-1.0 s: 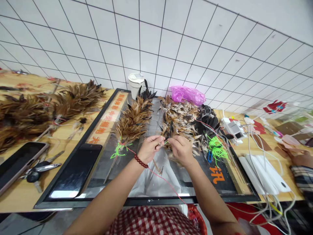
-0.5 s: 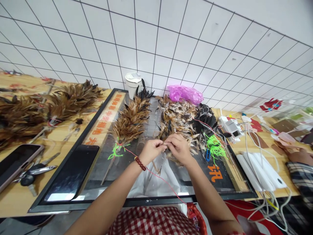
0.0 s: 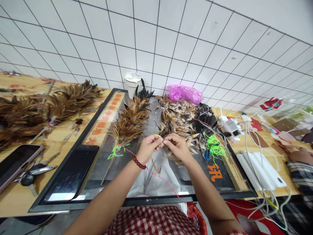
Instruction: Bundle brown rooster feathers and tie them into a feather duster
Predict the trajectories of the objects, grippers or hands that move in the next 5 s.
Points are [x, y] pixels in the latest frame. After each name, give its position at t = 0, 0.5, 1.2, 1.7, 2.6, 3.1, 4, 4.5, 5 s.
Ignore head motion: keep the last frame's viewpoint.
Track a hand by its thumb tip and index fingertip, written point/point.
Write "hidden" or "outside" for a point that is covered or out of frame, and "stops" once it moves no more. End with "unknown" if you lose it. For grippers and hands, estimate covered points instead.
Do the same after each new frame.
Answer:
small brown feather bunch with green string: [166, 144] [167, 142] [167, 145] [166, 145] [164, 142] [161, 149] [153, 125] [159, 129] [153, 120]
left hand: [164, 139]/[162, 141] [163, 140]/[160, 139] [164, 141]/[161, 136] [160, 141]/[162, 142] [156, 139]/[161, 134] [149, 140]/[158, 136] [156, 139]/[160, 134] [149, 132]/[150, 128] [149, 133]/[149, 128]
right hand: [165, 142]/[164, 143] [165, 143]/[166, 142] [165, 144]/[165, 145] [162, 147]/[161, 147] [173, 135]/[173, 138] [167, 140]/[168, 143] [159, 135]/[155, 134] [167, 129]/[160, 127] [151, 119]/[152, 119]

